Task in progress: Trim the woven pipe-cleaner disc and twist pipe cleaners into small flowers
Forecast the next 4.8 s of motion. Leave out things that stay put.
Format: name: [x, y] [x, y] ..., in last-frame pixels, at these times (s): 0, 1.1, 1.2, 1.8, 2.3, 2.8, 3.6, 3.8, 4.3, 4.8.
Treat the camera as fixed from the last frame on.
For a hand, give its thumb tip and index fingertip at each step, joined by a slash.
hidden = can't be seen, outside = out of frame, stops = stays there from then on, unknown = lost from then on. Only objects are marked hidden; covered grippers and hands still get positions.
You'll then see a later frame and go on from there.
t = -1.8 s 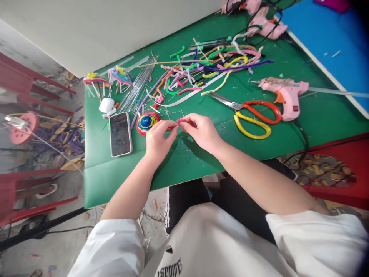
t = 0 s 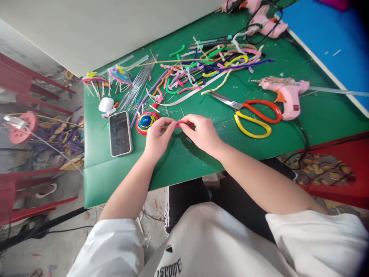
left hand: [175, 123]/[177, 125] [177, 125]/[178, 126] [177, 125]/[179, 126] [177, 126]/[179, 128] [177, 123]/[177, 123] [179, 127]/[177, 117] [176, 123]/[167, 120] [176, 124]/[173, 118] [177, 123]/[177, 122] [177, 123]/[176, 123]

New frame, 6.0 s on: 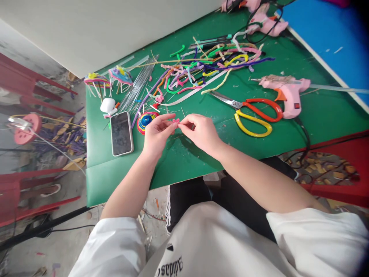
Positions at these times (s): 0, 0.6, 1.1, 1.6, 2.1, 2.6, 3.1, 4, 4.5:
left hand: [178, 124]/[175, 116] [180, 126]/[168, 114] [180, 127]/[170, 116] [180, 123]/[176, 120] [178, 124]/[179, 122] [178, 125]/[179, 123] [177, 124]/[178, 122] [177, 122]/[175, 123] [178, 124]/[173, 116]
right hand: [180, 125]/[181, 130] [178, 124]/[177, 122] [179, 124]/[179, 126] [180, 119]/[180, 120] [178, 120]/[181, 122] [178, 121]/[181, 123] [178, 120]/[179, 122] [183, 117]/[179, 117] [182, 123]/[181, 128]

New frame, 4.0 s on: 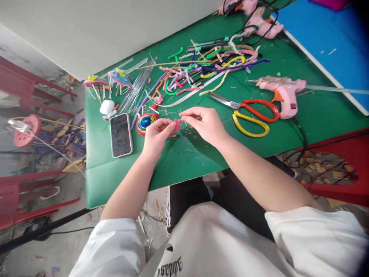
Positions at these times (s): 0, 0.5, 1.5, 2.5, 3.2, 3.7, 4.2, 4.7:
left hand: [175, 123]/[174, 124] [177, 125]/[171, 117] [181, 132]/[177, 125] [181, 130]/[173, 115] [180, 127]/[176, 121] [179, 128]/[180, 126] [179, 131]/[182, 127] [175, 128]/[179, 124]
right hand: [181, 118]/[178, 119] [181, 124]/[180, 129] [182, 126]/[182, 131] [178, 125]/[179, 128] [176, 123]/[177, 125] [177, 120]/[179, 125] [178, 122]/[183, 128] [177, 123]/[181, 128]

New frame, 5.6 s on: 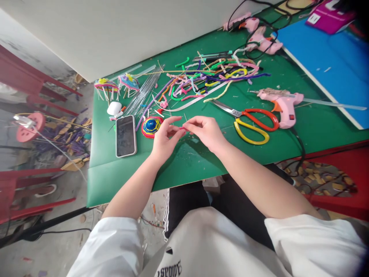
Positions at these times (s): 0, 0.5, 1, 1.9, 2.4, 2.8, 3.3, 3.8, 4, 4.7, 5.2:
left hand: [184, 132]/[180, 118] [184, 130]/[177, 116] [184, 130]/[176, 117] [180, 129]/[173, 117] [181, 128]/[174, 116] [182, 130]/[178, 119] [183, 130]/[179, 123] [183, 130]/[177, 120] [183, 130]/[176, 122] [183, 131]/[183, 129] [184, 130]/[183, 129]

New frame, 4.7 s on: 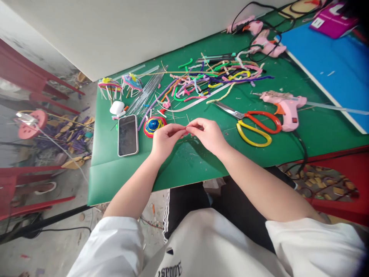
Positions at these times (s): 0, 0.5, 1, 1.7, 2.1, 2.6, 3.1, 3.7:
small pink pipe-cleaner flower: [187, 130] [188, 131] [184, 130] [188, 133] [192, 129] [190, 130] [193, 133] [210, 123]
left hand: [186, 132]/[186, 129] [187, 130]/[185, 129] [186, 131]/[184, 124] [189, 132]/[187, 125] [194, 133]/[190, 123] [192, 132]/[185, 125] [193, 136]/[192, 129] [194, 124]/[195, 117]
right hand: [187, 128]/[186, 130] [187, 128]/[187, 131] [184, 132]/[185, 131] [191, 132]/[191, 134] [194, 127]/[194, 128] [192, 127]/[192, 130] [195, 133]/[194, 133] [205, 122]/[204, 125]

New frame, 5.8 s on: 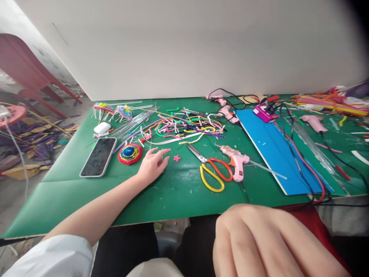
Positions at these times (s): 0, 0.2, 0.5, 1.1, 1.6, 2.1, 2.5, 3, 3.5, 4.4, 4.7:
light purple pipe cleaner: [130, 136] [130, 136] [133, 132] [139, 123] [143, 118] [142, 119] [170, 137] [179, 156] [157, 169] [173, 157] [181, 159]
left hand: [168, 158]/[171, 151] [161, 148]/[161, 133] [153, 127]/[155, 123] [151, 125]/[150, 125] [144, 118]/[145, 116] [142, 119]/[145, 119] [167, 136]/[169, 137] [182, 158]/[185, 160] [172, 154]/[180, 143] [172, 161]/[168, 164] [179, 165]/[179, 169]

